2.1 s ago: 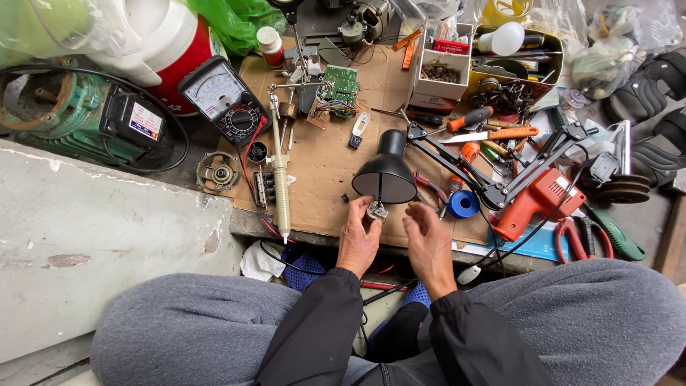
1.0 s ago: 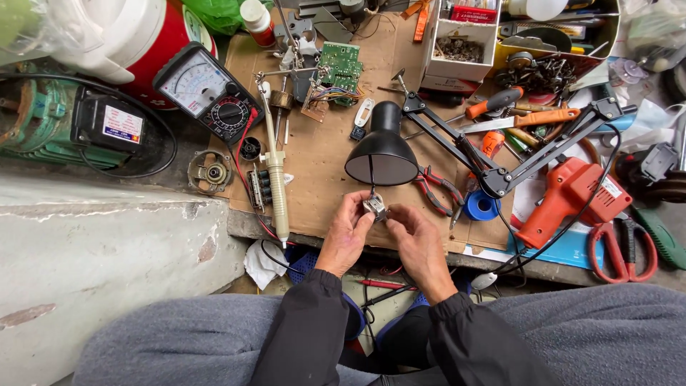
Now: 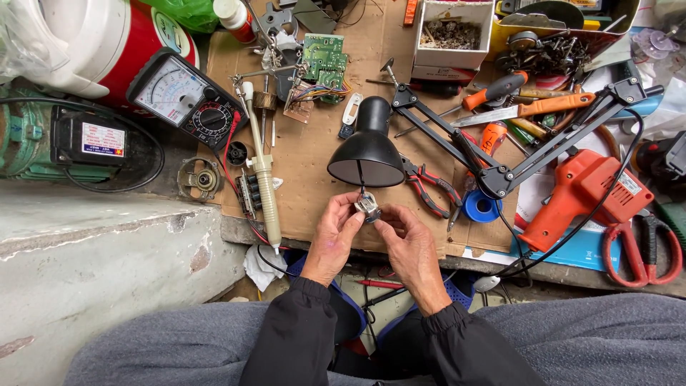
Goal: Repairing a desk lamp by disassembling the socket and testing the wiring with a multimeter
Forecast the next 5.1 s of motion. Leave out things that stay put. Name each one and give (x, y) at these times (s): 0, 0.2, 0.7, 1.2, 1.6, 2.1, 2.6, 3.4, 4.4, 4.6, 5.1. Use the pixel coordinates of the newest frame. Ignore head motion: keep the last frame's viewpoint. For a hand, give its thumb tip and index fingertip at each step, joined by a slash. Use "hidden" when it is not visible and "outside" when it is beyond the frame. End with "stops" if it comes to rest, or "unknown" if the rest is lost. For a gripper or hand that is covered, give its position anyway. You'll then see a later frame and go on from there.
white ceramic lamp socket: (368, 207) (367, 207) (369, 207) (369, 209) (370, 210) (374, 212) (421, 221) (395, 254) (315, 283) stops
black multimeter probe: (386, 296) (386, 296) (386, 296) (386, 296) (386, 296) (386, 296) (386, 296) (386, 296) (386, 296) (386, 296) (413, 312)
left hand: (363, 215)/(361, 196) (365, 216)/(363, 198) (368, 218)/(366, 200) (369, 218)/(367, 202) (369, 204)/(369, 189) (374, 182)/(374, 182) (391, 191)/(395, 195) (390, 197)/(387, 197) (381, 297)/(373, 288) (380, 297)/(376, 287) (389, 334)/(393, 314)
right hand: (376, 223)/(376, 210) (377, 223)/(377, 209) (377, 225)/(378, 210) (377, 226)/(379, 210) (377, 221)/(381, 208) (369, 221)/(390, 198) (404, 231)/(417, 194) outside (422, 294)/(416, 298) (425, 297)/(412, 299) (465, 244)/(432, 250)

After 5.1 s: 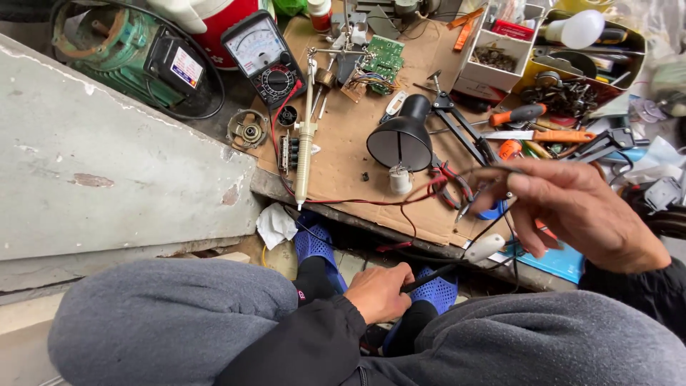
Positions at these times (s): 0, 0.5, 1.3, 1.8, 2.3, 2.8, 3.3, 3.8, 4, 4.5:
red multimeter probe: hidden hidden hidden hidden (579, 240) (634, 273) (526, 271) (409, 192) (379, 171) (391, 203)
black multimeter probe: (427, 279) (470, 221) (636, 107) outside (660, 242) (679, 221) (506, 209) outside outside (682, 231)
left hand: (401, 296)/(405, 282) (459, 241)/(444, 205) (463, 265)/(471, 263) (428, 207)/(433, 216) (497, 220)/(520, 215) (461, 263)/(454, 288) (490, 244)/(523, 220) (414, 196)/(413, 185) (400, 192)/(402, 185) (398, 207)/(395, 192)
right hand: (513, 179)/(479, 190) (510, 153)/(475, 144) (667, 146)/(630, 127) outside/(677, 170) (656, 240)/(598, 212) (643, 228)/(616, 228) (510, 235)/(502, 208) outside outside (666, 206)/(654, 196)

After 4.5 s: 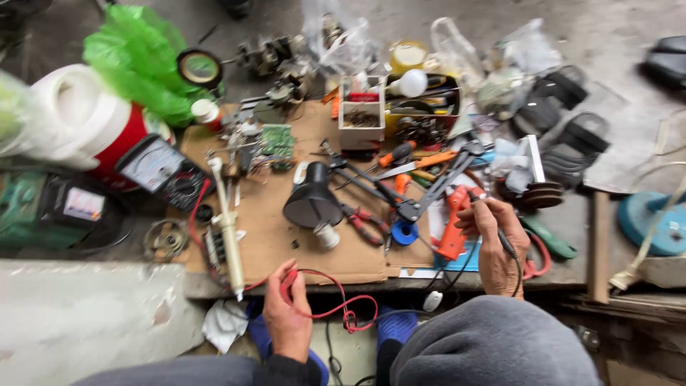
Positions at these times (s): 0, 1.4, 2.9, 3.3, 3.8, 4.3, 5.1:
black swing-arm desk lamp: (313, 199) (302, 217) (272, 192) stops
red multimeter probe: (287, 283) (284, 307) (344, 318) (306, 289) (319, 293) (337, 289) (312, 260)
black multimeter probe: (495, 227) (315, 212) (433, 231) (469, 304) (503, 304) (438, 226) (389, 208)
white inline cord switch: (432, 301) (432, 301) (432, 301) (432, 301) (432, 301) (392, 258) (336, 235)
left hand: (300, 280)/(294, 267) (301, 286)/(302, 282) (355, 312)/(353, 302) (319, 276)/(314, 272) (338, 282)/(337, 276) (354, 277)/(359, 266) (329, 245)/(330, 250)
right hand: (479, 212)/(471, 206) (307, 222)/(300, 195) (419, 225)/(420, 209) (445, 280)/(443, 281) (487, 289)/(484, 297) (414, 227)/(416, 242) (382, 193)/(369, 208)

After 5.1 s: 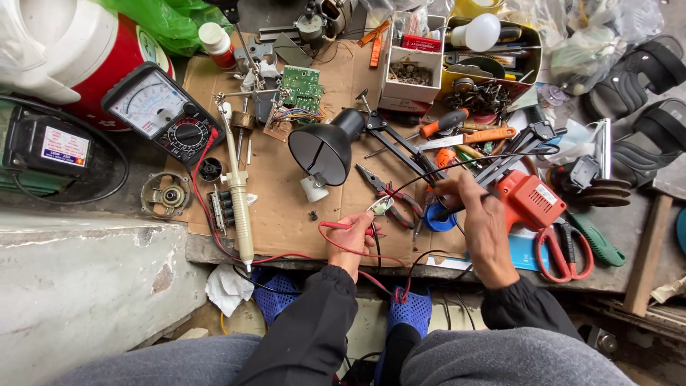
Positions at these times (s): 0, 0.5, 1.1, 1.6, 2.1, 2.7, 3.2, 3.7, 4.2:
red multimeter probe: (349, 227) (346, 227) (348, 233) (348, 234) (348, 241) (350, 248) (326, 229) (261, 211) (285, 180)
black multimeter probe: (463, 193) (430, 229) (427, 221) (426, 220) (419, 222) (418, 228) (409, 229) stops
white inline cord switch: (382, 206) (383, 209) (385, 211) (385, 211) (386, 218) (384, 226) stops
left hand: (372, 215)/(371, 219) (373, 217)/(372, 224) (373, 220)/(372, 228) (374, 221)/(372, 226) (379, 232)/(378, 238) (377, 239)/(378, 245) (310, 225)/(310, 224) (269, 187)/(273, 193) (319, 191)/(303, 188)
right hand: (460, 175)/(435, 187) (408, 222)/(410, 215) (401, 214)/(406, 209) (396, 213)/(402, 209) (394, 216)/(397, 211) (392, 227)/(394, 222) (389, 227)/(391, 219) stops

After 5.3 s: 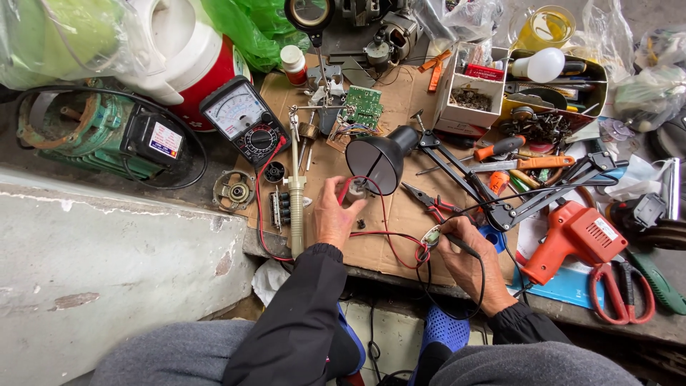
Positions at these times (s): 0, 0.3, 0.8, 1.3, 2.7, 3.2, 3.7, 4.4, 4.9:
red multimeter probe: (345, 191) (331, 201) (304, 190) (314, 185) (318, 185) (324, 186) (323, 180) (317, 186) (322, 196)
left hand: (360, 199)/(342, 182) (326, 213)/(330, 194) (304, 183)/(300, 175) (324, 174)/(316, 170) (343, 190)/(343, 191) (350, 193)/(347, 191) (347, 184)/(346, 184) (339, 186)/(338, 188) (346, 189)/(343, 190)

